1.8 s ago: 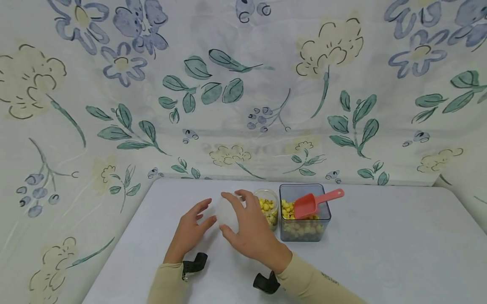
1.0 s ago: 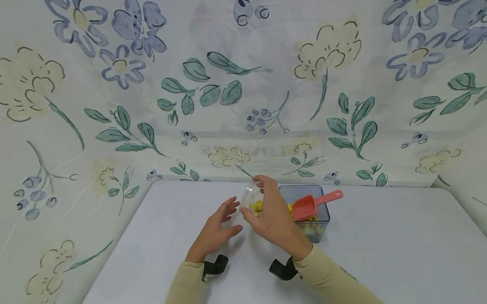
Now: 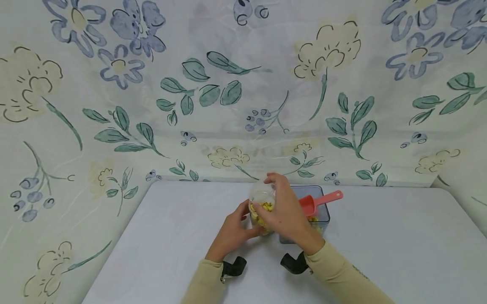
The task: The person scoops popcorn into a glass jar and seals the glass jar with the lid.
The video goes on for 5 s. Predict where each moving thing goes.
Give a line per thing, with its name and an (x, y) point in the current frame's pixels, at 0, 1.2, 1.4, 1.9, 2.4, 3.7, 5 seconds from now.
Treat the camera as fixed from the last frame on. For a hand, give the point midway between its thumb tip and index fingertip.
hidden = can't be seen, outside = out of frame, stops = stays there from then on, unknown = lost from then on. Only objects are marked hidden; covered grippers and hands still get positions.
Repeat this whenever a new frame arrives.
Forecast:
clear round lid: (263, 199) (248, 204) stops
glass jar with popcorn: (263, 214) (248, 217) stops
left hand: (248, 211) (235, 212) stops
right hand: (248, 191) (232, 199) (231, 200) (232, 202) (231, 203) stops

